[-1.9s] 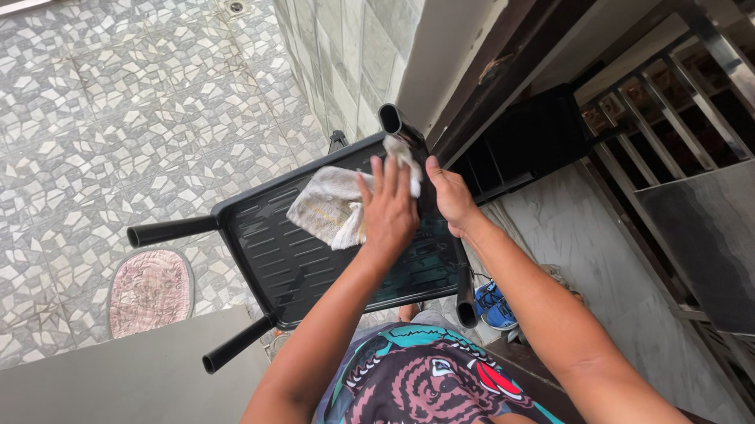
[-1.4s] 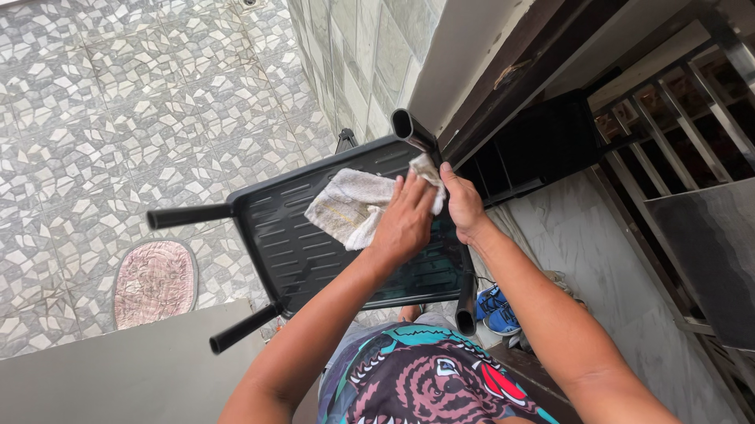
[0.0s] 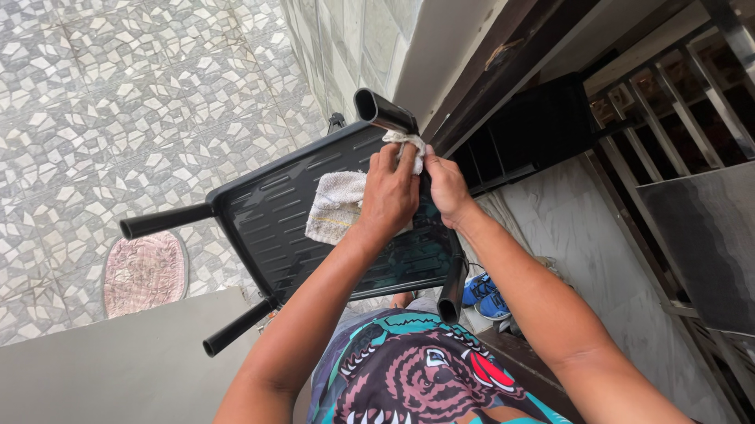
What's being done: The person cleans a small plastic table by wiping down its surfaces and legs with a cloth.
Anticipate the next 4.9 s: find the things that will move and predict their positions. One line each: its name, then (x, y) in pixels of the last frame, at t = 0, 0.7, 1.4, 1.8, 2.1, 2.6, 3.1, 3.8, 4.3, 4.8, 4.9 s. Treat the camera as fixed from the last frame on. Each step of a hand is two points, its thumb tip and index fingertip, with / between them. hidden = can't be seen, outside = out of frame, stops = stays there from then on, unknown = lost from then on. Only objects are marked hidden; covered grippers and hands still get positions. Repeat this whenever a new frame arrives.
black plastic table with four legs: (340, 221) (342, 223) (329, 214) (331, 218) (346, 225) (341, 203) (314, 204) (309, 222) (315, 224) (320, 220) (320, 226)
stained white cloth: (352, 200) (349, 201) (329, 201) (302, 187) (326, 198) (294, 192) (338, 189) (317, 195) (330, 206) (331, 203) (333, 209)
left hand: (413, 172)/(414, 141) (410, 176)/(410, 145) (402, 184)/(397, 145) (351, 131)/(341, 107) (339, 131)/(338, 132) (337, 149)/(314, 111) (407, 158)/(411, 124) (390, 161)/(395, 128) (404, 185)/(423, 162) (397, 182)/(414, 148) (403, 187)/(422, 164)
right hand: (431, 148)/(406, 162) (427, 149)/(402, 162) (434, 148)/(412, 168) (434, 150)/(406, 162) (449, 156)/(422, 167) (465, 143)/(433, 151) (441, 143)/(413, 153) (438, 149)/(416, 167) stops

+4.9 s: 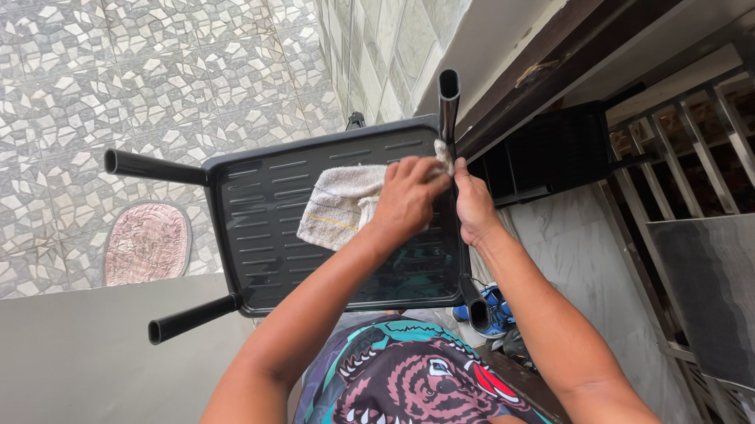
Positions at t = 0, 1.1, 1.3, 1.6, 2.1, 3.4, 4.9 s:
black plastic table with four legs: (337, 220) (336, 181) (324, 192) (329, 184) (323, 202) (336, 163) (359, 171)
stained white cloth: (354, 204) (356, 232) (343, 209) (354, 241) (328, 181) (332, 222) (318, 228)
left hand: (425, 191)/(448, 170) (414, 284)/(447, 253) (412, 206)/(435, 180) (428, 278)/(449, 256) (396, 155)/(410, 123) (395, 233)/(415, 205) (366, 248)/(379, 216)
right hand: (463, 161)/(438, 172) (477, 133)/(449, 141) (461, 137)/(429, 146) (471, 132)/(441, 141) (455, 140)/(424, 150) (486, 118)/(452, 125) (498, 128)/(466, 140)

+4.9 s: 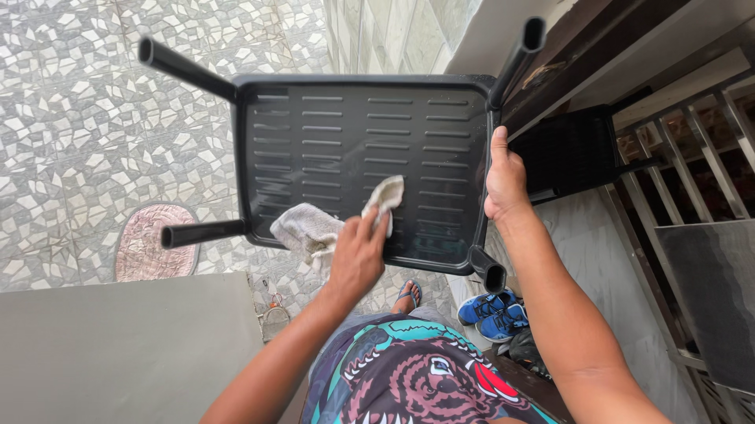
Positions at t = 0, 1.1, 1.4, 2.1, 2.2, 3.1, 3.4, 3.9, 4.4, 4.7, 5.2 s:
black plastic table with four legs: (366, 172) (348, 202) (352, 199) (343, 197) (343, 199) (355, 184) (356, 189) (352, 195) (351, 203) (354, 188) (351, 178)
stained white cloth: (326, 228) (333, 190) (323, 204) (367, 197) (359, 200) (338, 214) (360, 213) (331, 202) (345, 186) (342, 210) (327, 231)
left hand: (373, 248)/(385, 216) (393, 158)/(397, 129) (374, 159)/(378, 127) (439, 182)/(449, 152) (432, 178)/(446, 152) (406, 195)/(418, 172) (426, 204)/(436, 180) (388, 176)/(395, 141) (416, 163)/(430, 127) (404, 218)/(423, 185) (387, 207)/(394, 173)
right hand: (505, 129)/(473, 141) (460, 150)/(435, 162) (474, 147)/(444, 156) (469, 149)/(441, 158) (470, 147)/(443, 159) (485, 144)/(454, 151) (480, 145)/(452, 156) (478, 146)/(448, 153) (468, 148)/(441, 158) (484, 148)/(454, 156) (481, 144)/(450, 150)

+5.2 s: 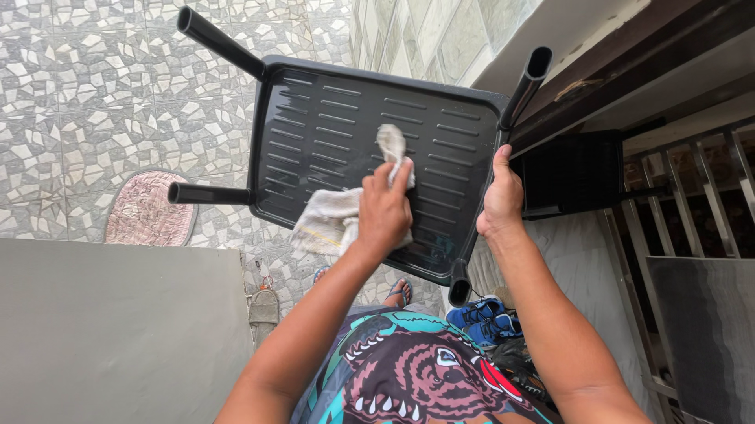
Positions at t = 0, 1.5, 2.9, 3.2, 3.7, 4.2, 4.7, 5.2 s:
black plastic table with four legs: (373, 165) (354, 140) (356, 118) (347, 119) (285, 120) (322, 141) (342, 121) (339, 161)
stained white cloth: (344, 214) (350, 223) (328, 203) (312, 226) (232, 192) (219, 173) (255, 88) (317, 213)
left hand: (406, 198)/(418, 165) (385, 228)/(399, 198) (329, 219)/(330, 198) (296, 193)/(274, 194) (242, 178)/(240, 173) (236, 164)/(240, 152) (276, 70)/(232, 26) (367, 230)/(381, 214)
right hand: (508, 147)/(475, 150) (487, 133)/(459, 132) (505, 140)/(476, 141) (495, 147)/(473, 155) (410, 204)/(403, 221) (414, 136)/(411, 120) (388, 184)/(377, 172) (406, 197)/(394, 194)

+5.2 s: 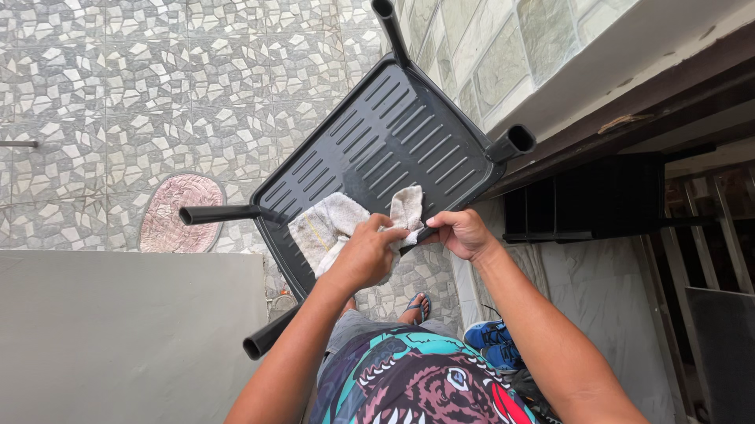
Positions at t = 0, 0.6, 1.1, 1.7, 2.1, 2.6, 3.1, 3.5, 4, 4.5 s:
black plastic table with four legs: (369, 179) (359, 181) (355, 189) (354, 184) (359, 189) (378, 190) (395, 176) (392, 177) (382, 190) (374, 203)
stained white cloth: (344, 230) (346, 216) (371, 202) (365, 196) (370, 187) (363, 189) (352, 210) (329, 219) (373, 194) (373, 196)
left hand: (393, 250)/(409, 234) (403, 240)/(422, 230) (443, 195)/(457, 173) (439, 178)/(455, 156) (455, 184)/(467, 168) (432, 163)/(434, 144) (413, 207)/(431, 192) (394, 224)/(416, 206) (442, 207)/(469, 186) (449, 191)/(471, 169)
right hand: (435, 218)/(422, 215) (435, 228)/(418, 219) (435, 217)/(417, 205) (426, 209)/(409, 196) (432, 216)/(415, 202) (437, 224)/(425, 212) (443, 222)/(430, 205) (453, 231)/(436, 214) (443, 241)/(431, 217) (434, 243)/(420, 227)

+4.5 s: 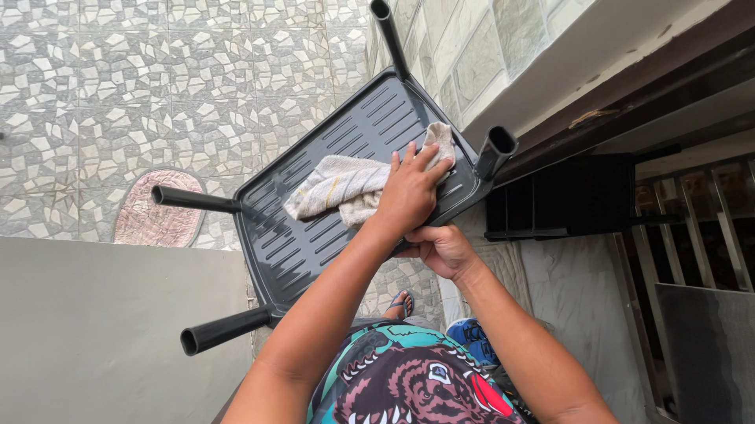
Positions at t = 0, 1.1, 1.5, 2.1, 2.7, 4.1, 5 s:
black plastic table with four legs: (354, 193) (368, 179) (390, 165) (387, 163) (387, 164) (351, 204) (350, 209)
stained white cloth: (354, 186) (314, 185) (320, 204) (340, 192) (337, 195) (351, 183) (370, 178)
left hand: (429, 181)/(450, 160) (365, 163)/(372, 135) (366, 202)/(378, 173) (391, 207)/(411, 178) (389, 198)/(408, 173) (422, 196)/(437, 189) (442, 187)/(455, 179)
right hand: (413, 233)/(400, 217) (413, 228)/(403, 218) (424, 217)/(413, 204) (425, 215)/(414, 194) (426, 214)/(414, 196) (424, 217)/(406, 214) (412, 202)/(394, 203)

